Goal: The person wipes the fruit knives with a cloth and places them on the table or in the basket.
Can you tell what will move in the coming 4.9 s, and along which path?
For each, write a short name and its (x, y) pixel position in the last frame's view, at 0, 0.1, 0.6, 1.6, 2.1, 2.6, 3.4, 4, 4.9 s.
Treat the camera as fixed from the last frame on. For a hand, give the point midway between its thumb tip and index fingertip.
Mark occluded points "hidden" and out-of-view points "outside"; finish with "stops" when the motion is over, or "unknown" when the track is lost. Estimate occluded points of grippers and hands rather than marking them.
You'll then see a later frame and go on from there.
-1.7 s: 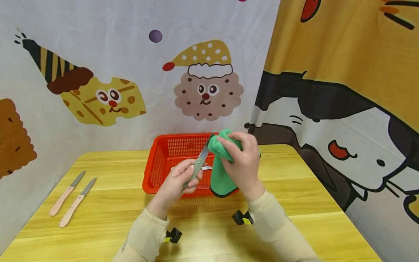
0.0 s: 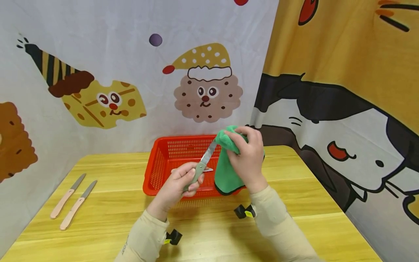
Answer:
green cloth with black trim: (228, 162) (228, 162) (220, 172) (214, 176) (219, 172) (232, 175) (222, 181) (210, 182) (237, 173)
green-handled fruit knife: (202, 164) (201, 165) (198, 164) (199, 170) (203, 170) (199, 167) (194, 158) (199, 163) (201, 164)
left hand: (201, 173) (201, 172) (199, 170) (200, 174) (202, 177) (199, 174) (192, 163) (198, 165) (200, 166)
right hand: (227, 136) (230, 136) (215, 151) (209, 155) (222, 147) (240, 148) (229, 158) (205, 170) (248, 150)

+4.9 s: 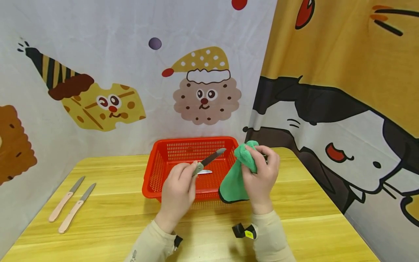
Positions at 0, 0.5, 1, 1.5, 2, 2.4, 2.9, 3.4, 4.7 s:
green cloth with black trim: (236, 175) (224, 177) (214, 183) (225, 179) (233, 177) (227, 176) (211, 184) (219, 180) (235, 181)
green-handled fruit knife: (200, 166) (197, 165) (197, 174) (205, 171) (204, 169) (195, 164) (196, 174) (203, 172) (194, 168)
right hand: (247, 152) (228, 160) (208, 166) (230, 156) (241, 152) (234, 156) (208, 168) (221, 160) (240, 152)

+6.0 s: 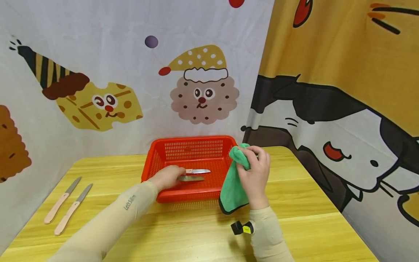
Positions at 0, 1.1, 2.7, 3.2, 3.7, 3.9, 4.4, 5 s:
green cloth with black trim: (234, 180) (233, 179) (206, 191) (202, 190) (199, 182) (199, 180) (201, 175) (204, 171)
pink-handled fruit knife: (74, 206) (74, 206) (74, 206) (85, 193) (92, 183) (95, 180) (134, 160) (177, 161)
left hand: (184, 181) (160, 158) unknown
right hand: (239, 153) (240, 152) (199, 172) (194, 171) (192, 162) (192, 160) (195, 157) (196, 158)

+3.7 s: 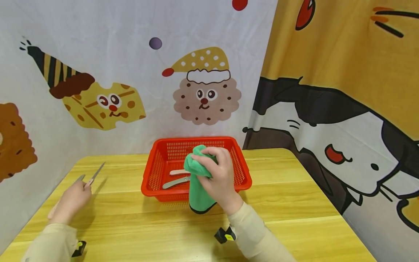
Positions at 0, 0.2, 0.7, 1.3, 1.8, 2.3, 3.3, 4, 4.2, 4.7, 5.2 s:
green cloth with black trim: (200, 180) (199, 179) (202, 174) (205, 170) (208, 176) (218, 164) (209, 172) (215, 170) (217, 167) (223, 165) (221, 163)
pink-handled fruit knife: (95, 181) (98, 178) (137, 158) (178, 160) (192, 168) (198, 167) (190, 170) (194, 169) (196, 168) (196, 167) (193, 166)
right hand: (193, 161) (193, 158) (196, 156) (197, 157) (192, 162) (212, 143) (196, 159) (200, 154) (207, 150) (220, 141) (219, 143)

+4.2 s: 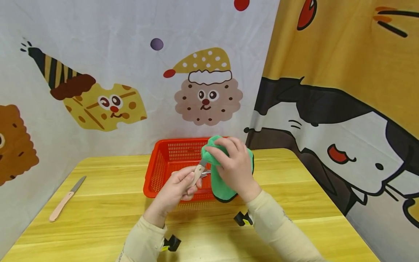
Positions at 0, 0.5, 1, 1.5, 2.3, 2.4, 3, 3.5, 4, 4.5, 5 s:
green cloth with black trim: (221, 169) (226, 166) (225, 164) (214, 176) (213, 180) (214, 179) (219, 168) (226, 167) (234, 172) (232, 176) (229, 178)
pink-handled fruit knife: (200, 170) (199, 169) (197, 167) (195, 171) (195, 174) (196, 174) (200, 170) (201, 172) (194, 167) (186, 159) (185, 159)
left hand: (202, 174) (202, 174) (200, 171) (198, 171) (198, 175) (199, 174) (202, 176) (203, 176) (198, 170) (188, 162) (185, 160)
right hand: (210, 151) (223, 143) (222, 145) (203, 161) (196, 165) (197, 164) (212, 149) (227, 142) (241, 143) (242, 148) (236, 154)

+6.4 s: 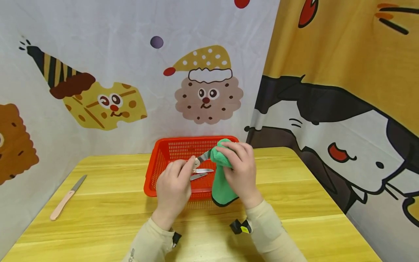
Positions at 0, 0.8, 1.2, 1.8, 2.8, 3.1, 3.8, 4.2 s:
green cloth with black trim: (222, 173) (214, 181) (209, 186) (219, 178) (219, 180) (212, 183) (213, 181) (227, 173)
right hand: (220, 152) (206, 165) (197, 168) (217, 155) (223, 158) (207, 166) (208, 159) (232, 148)

